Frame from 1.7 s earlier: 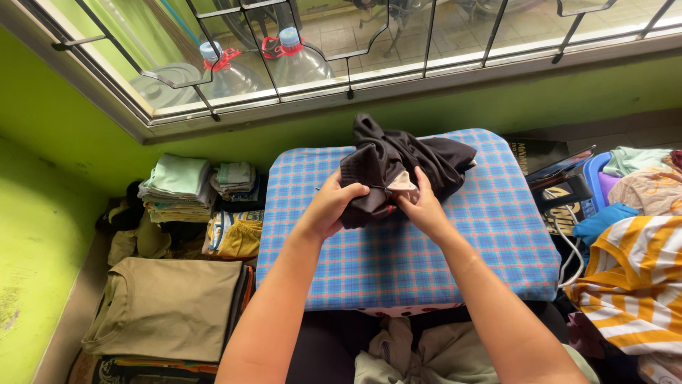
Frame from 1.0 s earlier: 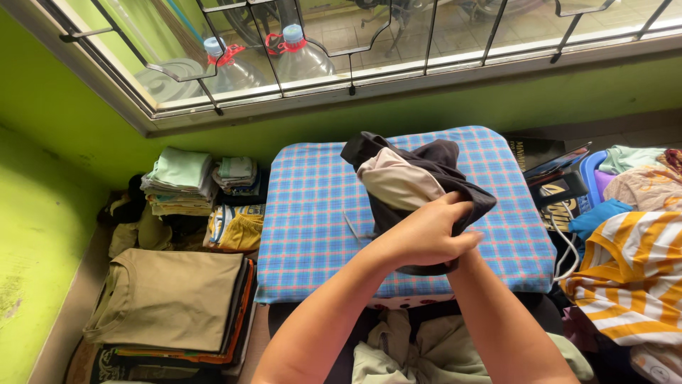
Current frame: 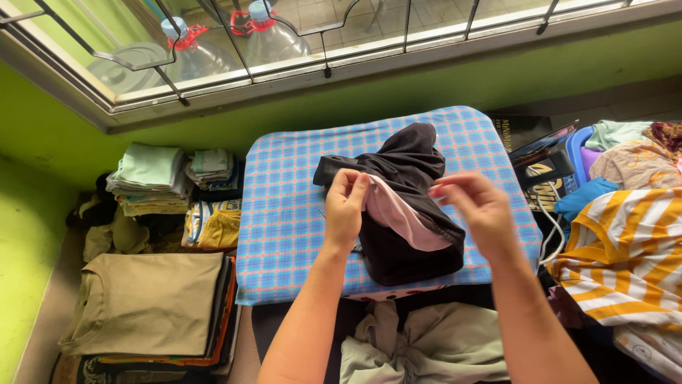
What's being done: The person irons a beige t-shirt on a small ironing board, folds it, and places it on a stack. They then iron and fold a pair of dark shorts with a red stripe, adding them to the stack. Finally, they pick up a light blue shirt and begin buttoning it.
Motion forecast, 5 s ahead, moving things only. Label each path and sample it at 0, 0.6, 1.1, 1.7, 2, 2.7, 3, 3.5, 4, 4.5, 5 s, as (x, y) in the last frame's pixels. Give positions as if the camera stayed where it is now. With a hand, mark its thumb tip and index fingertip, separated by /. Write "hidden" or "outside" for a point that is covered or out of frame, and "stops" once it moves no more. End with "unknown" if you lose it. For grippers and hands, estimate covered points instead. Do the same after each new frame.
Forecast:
dark shorts with red stripe: (400, 203) (395, 196) (395, 195) (398, 196) (420, 200) (411, 168) (382, 159) (362, 191) (358, 163) (346, 154) (353, 181)
left hand: (363, 175)/(366, 182) (366, 200)/(354, 190) (374, 219)/(374, 215) (381, 215)/(378, 196) (391, 198)/(385, 179) (341, 149)/(350, 140) (259, 129)/(268, 123) (274, 197)/(282, 163) (235, 151)/(223, 116) (203, 160)/(207, 145) (252, 164)/(257, 148)
right hand: (445, 191)/(441, 184) (400, 189)/(392, 192) (403, 212)/(401, 197) (431, 205)/(424, 207) (577, 132)/(578, 137) (451, 172)/(454, 161) (518, 120)/(522, 127) (398, 174)/(400, 155) (401, 81)/(395, 69) (480, 91)/(466, 72) (357, 228)/(348, 215)

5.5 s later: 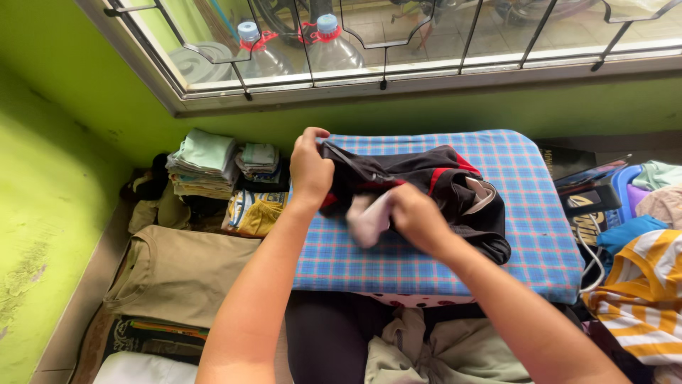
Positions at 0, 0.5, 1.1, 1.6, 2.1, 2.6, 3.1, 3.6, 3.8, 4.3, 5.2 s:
dark shorts with red stripe: (416, 187) (429, 192) (406, 195) (407, 185) (412, 172) (462, 102) (489, 74) (519, 81) (483, 118) (470, 131) (428, 187)
left hand: (323, 157)/(325, 134) (378, 159)/(384, 146) (351, 213)/(329, 190) (291, 175)/(290, 161) (273, 127)/(276, 114) outside outside outside outside (194, 25)/(186, 16) (281, 174)/(283, 156)
right hand: (396, 204)/(389, 200) (375, 190)/(372, 179) (446, 210)/(464, 189) (529, 166)/(524, 145) (578, 118)/(565, 106) outside outside outside outside outside (594, 179)/(599, 173)

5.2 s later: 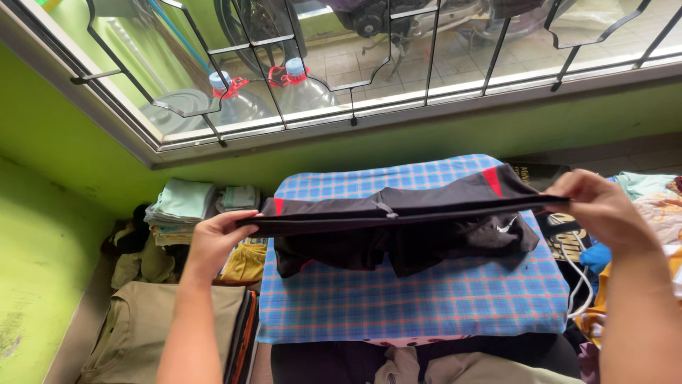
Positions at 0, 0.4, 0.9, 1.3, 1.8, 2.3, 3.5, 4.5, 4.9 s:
dark shorts with red stripe: (400, 226) (393, 229) (396, 244) (406, 252) (411, 241) (550, 203) (421, 219) (378, 232) (391, 233)
left hand: (254, 227)/(254, 208) (266, 193)/(261, 191) (370, 191)/(359, 193) (373, 204)/(374, 211) (379, 228)/(391, 203) (455, 96)/(451, 64) (318, 169)/(323, 171) (331, 300)/(324, 284) (306, 289)/(310, 288)
right hand: (559, 203)/(562, 197) (519, 162)/(527, 154) (390, 191)/(402, 184) (375, 230)/(389, 214) (439, 218)/(439, 201) outside (355, 279)/(358, 262) (478, 240)/(487, 230) (495, 242)/(507, 245)

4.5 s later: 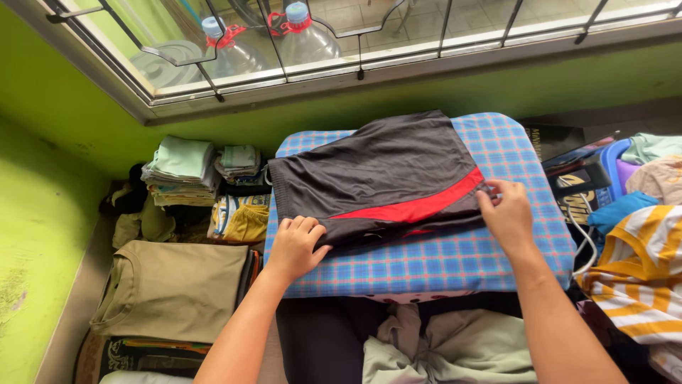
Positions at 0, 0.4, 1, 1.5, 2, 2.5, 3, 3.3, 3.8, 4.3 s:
left hand: (329, 248)/(323, 233) (305, 238)/(309, 237) (325, 233)/(316, 229) (399, 198)/(390, 168) (385, 117)/(375, 116) (395, 125)/(395, 117) (396, 115)/(386, 117) (397, 107)/(395, 105) (370, 176)/(354, 148) (371, 178)/(356, 152)
right hand: (479, 193)/(489, 184) (496, 197)/(507, 200) (476, 195)/(490, 179) (399, 181)/(402, 153) (398, 178)/(403, 151) (399, 177)/(404, 150) (399, 177)/(404, 150) (398, 176)/(403, 150) (407, 170)/(413, 145) (451, 180)/(461, 156)

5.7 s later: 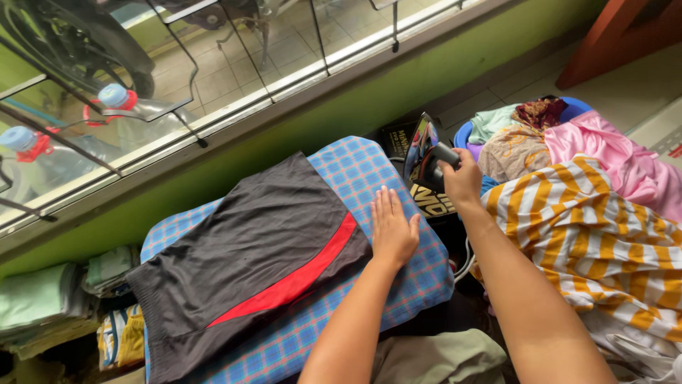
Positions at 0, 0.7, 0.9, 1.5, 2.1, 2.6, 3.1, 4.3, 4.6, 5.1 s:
clothes iron with white cord: (428, 158) (270, 223) (266, 250) (290, 230) (241, 272) (242, 257) (251, 244) stops
left hand: (419, 215)/(393, 189) (200, 276)/(181, 264) (195, 293)/(173, 278) (178, 299)/(158, 290) (164, 289)/(149, 303) (154, 271)/(125, 268) (399, 252)/(394, 238) (432, 206)/(426, 209) (413, 188)/(408, 190) (342, 166)/(335, 156)
right hand: (440, 160)/(451, 150) (243, 231)/(248, 207) (229, 269)/(229, 243) (246, 236)/(258, 212) (196, 304)/(195, 275) (226, 251)/(227, 226) (408, 227)/(405, 220) (453, 205)/(464, 210) (436, 178)/(446, 160) (365, 103)/(356, 91)

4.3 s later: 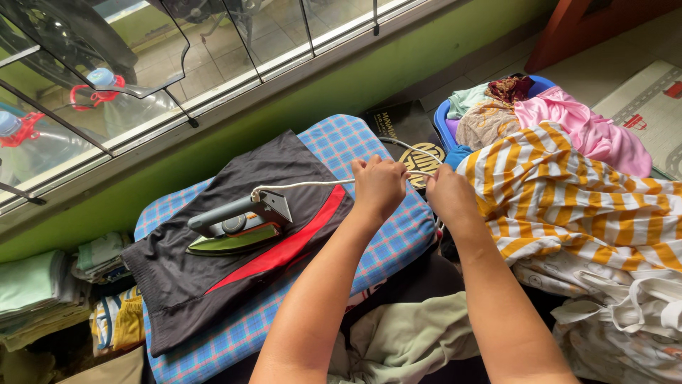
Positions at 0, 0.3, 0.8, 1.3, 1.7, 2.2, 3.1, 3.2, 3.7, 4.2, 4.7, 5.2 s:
clothes iron with white cord: (241, 224) (241, 224) (241, 224) (241, 224) (232, 238) (259, 201) (211, 233) (231, 219) (298, 180) (242, 245) (227, 259) (307, 220)
left hand: (407, 173)/(402, 177) (388, 155)/(383, 158) (320, 134)/(313, 125) (174, 222)/(163, 208) (147, 279)/(132, 286) (139, 273)/(136, 285) (136, 277)/(139, 289) (136, 278)/(138, 290) (132, 285)/(142, 298) (148, 300)/(150, 314) (146, 304)/(147, 318) (220, 253)/(201, 241)
right hand: (427, 174)/(437, 178) (409, 148)/(417, 130) (338, 75)/(328, 63) (289, 141)/(281, 129) (185, 250)/(198, 226) (206, 208)/(230, 188) (161, 250)/(180, 223) (182, 233)/(199, 207) (250, 179)/(276, 162) (193, 267)/(215, 237) (182, 286)/(198, 253) (260, 233)/(288, 211)

